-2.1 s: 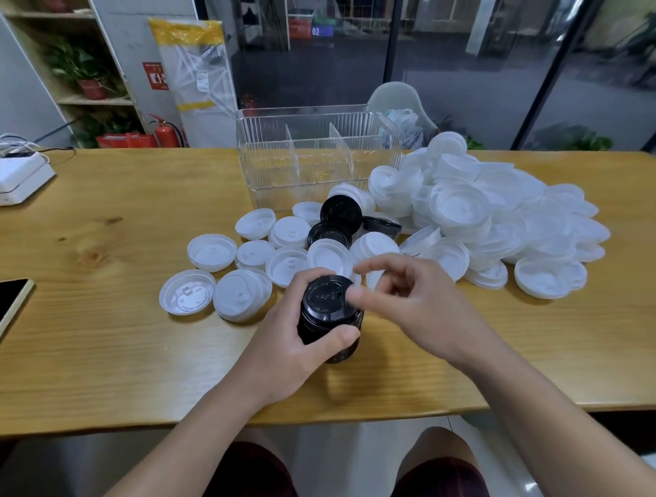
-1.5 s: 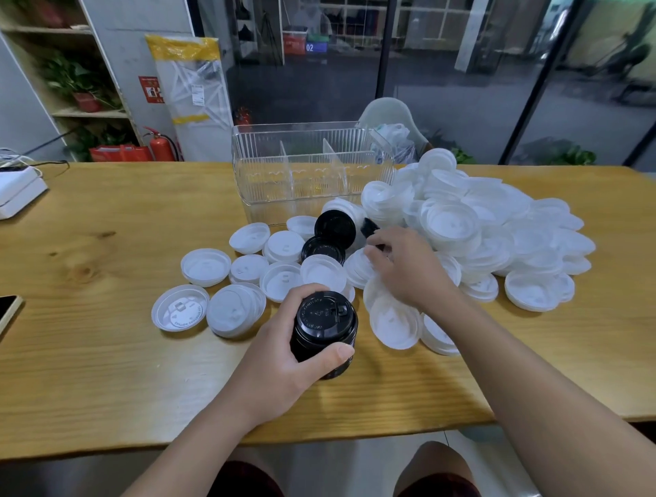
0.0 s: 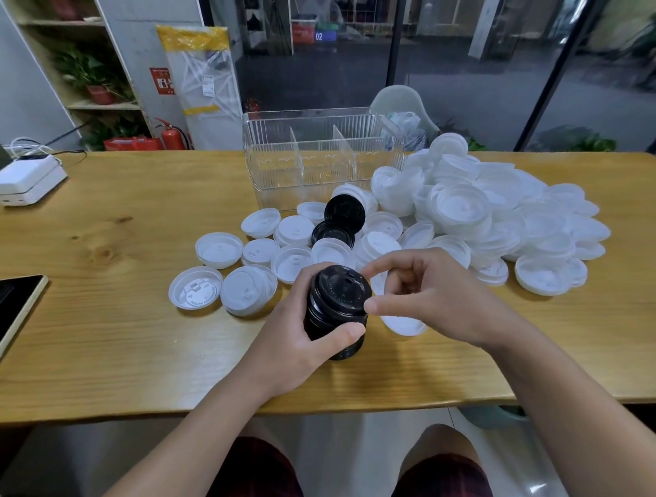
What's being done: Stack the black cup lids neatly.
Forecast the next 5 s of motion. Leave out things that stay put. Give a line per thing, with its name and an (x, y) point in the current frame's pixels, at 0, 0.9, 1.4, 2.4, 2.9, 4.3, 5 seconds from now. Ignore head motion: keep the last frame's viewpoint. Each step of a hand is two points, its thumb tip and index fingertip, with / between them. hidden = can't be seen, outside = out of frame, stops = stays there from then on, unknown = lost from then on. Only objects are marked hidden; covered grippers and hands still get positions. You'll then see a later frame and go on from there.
stack of black cup lids: (334, 320) (332, 315) (303, 302) (308, 304) stops
black cup lid: (341, 290) (336, 293) (303, 286) (309, 283) (308, 287) hidden hidden
black cup lid: (345, 212) (345, 212) (345, 212) (359, 224) (347, 249) (310, 289) (310, 287)
black cup lid: (331, 233) (331, 233) (331, 233) (331, 233) (331, 233) (326, 239) (345, 248)
left hand: (357, 326)/(342, 272) (365, 339)/(330, 267) (336, 328)/(302, 261) (334, 309)/(312, 267) (335, 310)/(313, 268) (329, 313)/(312, 267) (330, 312)/(312, 265)
right hand: (370, 305)/(364, 281) (329, 318)/(336, 269) (351, 238)/(348, 223) (346, 245)/(372, 218) (374, 247)/(355, 263) (345, 242)/(347, 236) (372, 244)/(368, 245)

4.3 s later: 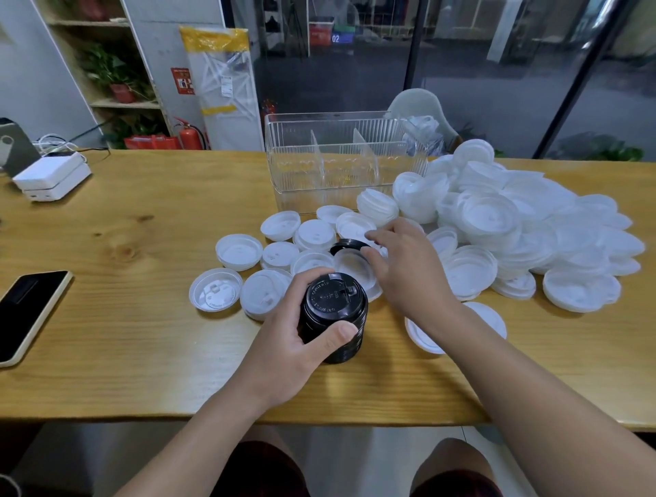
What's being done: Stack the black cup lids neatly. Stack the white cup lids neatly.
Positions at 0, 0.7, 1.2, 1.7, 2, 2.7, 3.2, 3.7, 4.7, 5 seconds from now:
stack of black cup lids: (333, 320) (334, 317) (329, 323) (332, 322) (331, 323) (333, 321) (283, 309) (229, 190) (227, 206) (227, 206)
black cup lid: (350, 246) (376, 258) (332, 293) (341, 292) (333, 300) (335, 300) (287, 288) (231, 170) (223, 186) (223, 186)
left hand: (355, 323)/(337, 275) (356, 322)/(337, 272) (348, 323)/(331, 272) (357, 337)/(335, 279) (357, 337)/(337, 284) (343, 367)/(326, 307) (288, 363)/(274, 295) (235, 229)/(223, 194) (210, 238)/(207, 232) (256, 273)/(256, 260)
right hand: (368, 249)/(370, 243) (401, 254)/(396, 255) (353, 293)/(340, 291) (352, 314)/(350, 261) (335, 321)/(340, 272) (330, 339)/(337, 278) (284, 327)/(290, 267) (223, 190)/(231, 162) (237, 220)/(260, 197) (276, 268)/(279, 254)

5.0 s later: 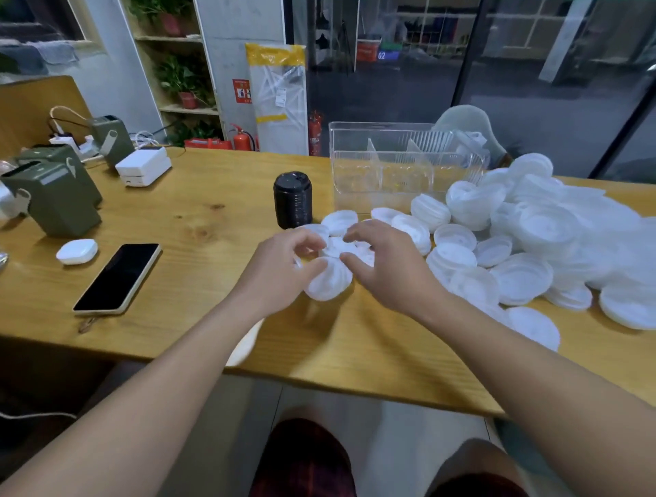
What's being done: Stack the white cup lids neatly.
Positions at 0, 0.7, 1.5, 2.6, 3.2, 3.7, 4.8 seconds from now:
stack of white cup lids: (328, 278) (369, 330) stops
white cup lid: (305, 240) (305, 240) (334, 277) (360, 323) (356, 326) (360, 325) (359, 314)
white cup lid: (281, 271) (281, 271) (281, 271) (281, 271) (281, 271) (281, 271) (334, 265)
left hand: (324, 258)/(325, 247) (393, 349)/(363, 306) (325, 292)/(329, 294) (355, 357)/(343, 281) (350, 362)/(353, 311) (354, 353)/(334, 273) (311, 260)/(318, 267)
right hand: (343, 255)/(345, 243) (395, 302)/(391, 289) (384, 314)/(383, 302) (361, 344)/(364, 299) (354, 349)/(358, 309) (357, 345)/(364, 309) (375, 315)/(392, 263)

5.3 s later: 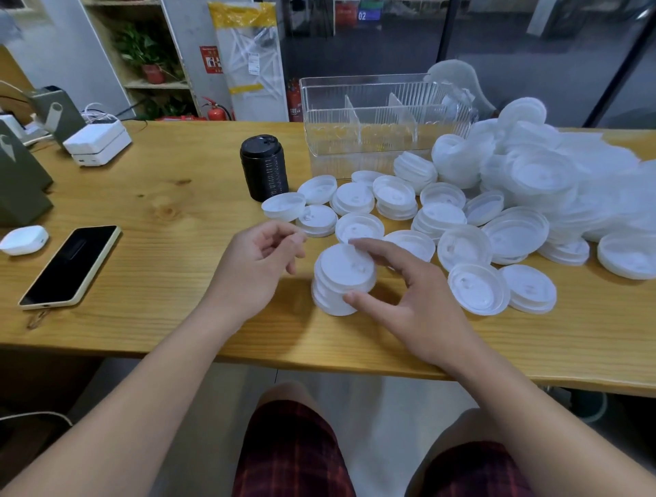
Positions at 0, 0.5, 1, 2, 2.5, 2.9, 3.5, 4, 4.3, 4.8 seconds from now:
white cup lid: (345, 267) (336, 283) (337, 278) (337, 278) (337, 278) (337, 278) (337, 278) hidden hidden hidden
white cup lid: (284, 205) (284, 205) (284, 205) (319, 220) (316, 222) (321, 207) (361, 242) (337, 273) stops
left hand: (296, 240)/(302, 245) (314, 268)/(320, 266) (298, 242)/(301, 241) (311, 222)/(304, 225) (323, 253)/(319, 245) (308, 223)/(309, 224) (322, 242)/(327, 242) (310, 257)/(314, 246) (309, 255)/(311, 254) (307, 251)/(308, 253)
right hand: (350, 298)/(357, 245) (339, 309)/(342, 254) (343, 293)/(344, 249) (352, 281)/(357, 241) (349, 286)/(352, 252) (355, 280)/(366, 233) (362, 268)/(384, 223) (333, 295)/(348, 257) (336, 301)/(351, 261) (335, 303)/(343, 268)

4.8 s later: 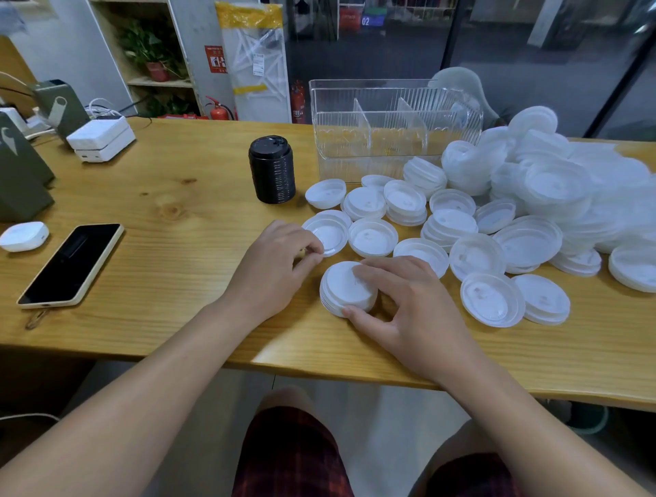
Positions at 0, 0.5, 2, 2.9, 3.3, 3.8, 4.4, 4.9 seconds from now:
white cup lid: (325, 235) (360, 222) (347, 281) (349, 281) (349, 281) hidden hidden hidden
white cup lid: (421, 254) (421, 254) (421, 254) (402, 255) (403, 243) (375, 252) (354, 278) (350, 282)
left hand: (318, 255)/(318, 257) (329, 228)/(335, 233) (354, 323)/(337, 239) (356, 313)/(347, 256) (355, 294)/(345, 236) (370, 286)/(372, 223) (358, 330)/(343, 219) (357, 325)/(341, 229)
right hand: (347, 309)/(355, 273) (372, 272)/(389, 231) (352, 300)/(356, 258) (407, 281)/(410, 278) (403, 273)/(412, 273) (391, 279)/(403, 229) (354, 303)/(364, 258) (350, 309)/(361, 267)

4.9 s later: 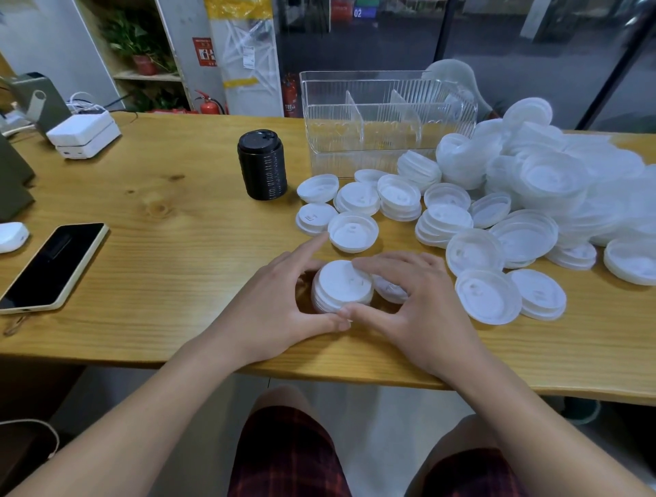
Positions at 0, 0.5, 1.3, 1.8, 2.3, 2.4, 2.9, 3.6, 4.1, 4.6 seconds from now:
white cup lid: (391, 287) (399, 281) (353, 272) (334, 276) (331, 275) (332, 275) (329, 248) (329, 248) (329, 248) hidden
white cup lid: (353, 232) (353, 232) (353, 232) (353, 232) (353, 232) (353, 232) (353, 232) (368, 221) (374, 209) (356, 231)
left hand: (351, 325)/(333, 225) (353, 306)/(349, 244) (351, 313)/(340, 233) (351, 325)/(326, 218) (342, 321)/(313, 215) (342, 321)/(314, 214) (327, 285)/(330, 226) (336, 269)/(333, 227) (353, 270)/(344, 231) (356, 269)/(351, 232)
right hand: (343, 309)/(355, 265) (379, 293)/(384, 250) (383, 273)/(373, 249) (349, 295)/(355, 258) (337, 293)/(341, 252) (337, 293)/(340, 250) (391, 246)/(364, 226) (361, 253)/(374, 246) (391, 193)/(395, 184) (344, 254)/(351, 222)

